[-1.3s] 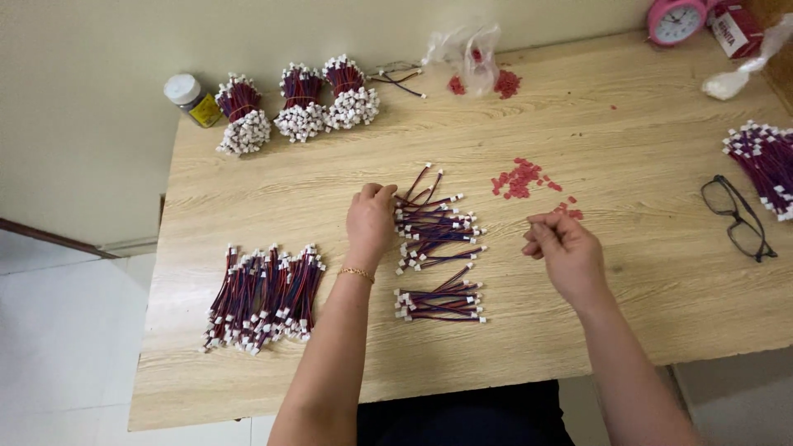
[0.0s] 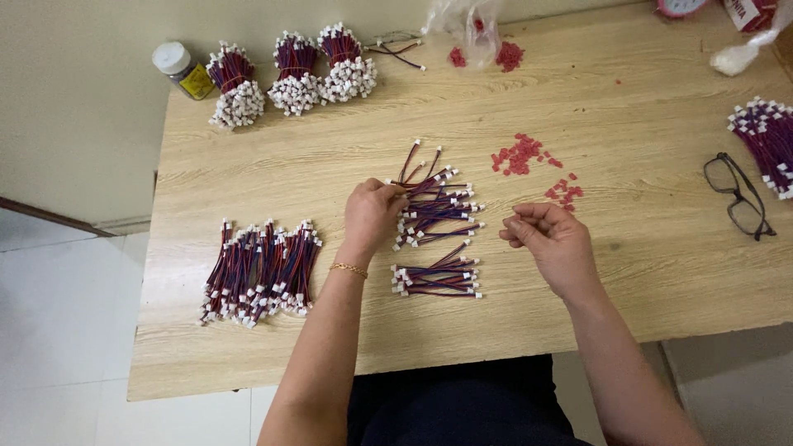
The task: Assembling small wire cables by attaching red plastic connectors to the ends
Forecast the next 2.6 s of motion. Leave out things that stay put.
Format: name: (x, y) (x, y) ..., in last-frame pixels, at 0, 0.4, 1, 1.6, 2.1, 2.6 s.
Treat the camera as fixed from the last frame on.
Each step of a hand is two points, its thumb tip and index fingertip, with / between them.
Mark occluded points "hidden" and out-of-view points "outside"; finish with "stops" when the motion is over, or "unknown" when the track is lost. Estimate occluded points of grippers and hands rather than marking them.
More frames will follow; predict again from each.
red and blue wire cable with white plugs: (419, 186) (424, 182) (428, 237) (431, 249) (431, 262) (448, 267)
small red plastic connector: (507, 221) (501, 213) (426, 233) (423, 240) hidden hidden
left hand: (406, 201)/(402, 192) (406, 197)/(406, 191) (428, 240)/(422, 227) (422, 246)/(417, 235) (420, 269)/(410, 247) (434, 285)/(434, 259)
right hand: (511, 222)/(516, 210) (501, 225)/(505, 212) (433, 242)/(431, 232) (428, 251)/(424, 237) (426, 271)/(421, 263) (436, 284)/(435, 276)

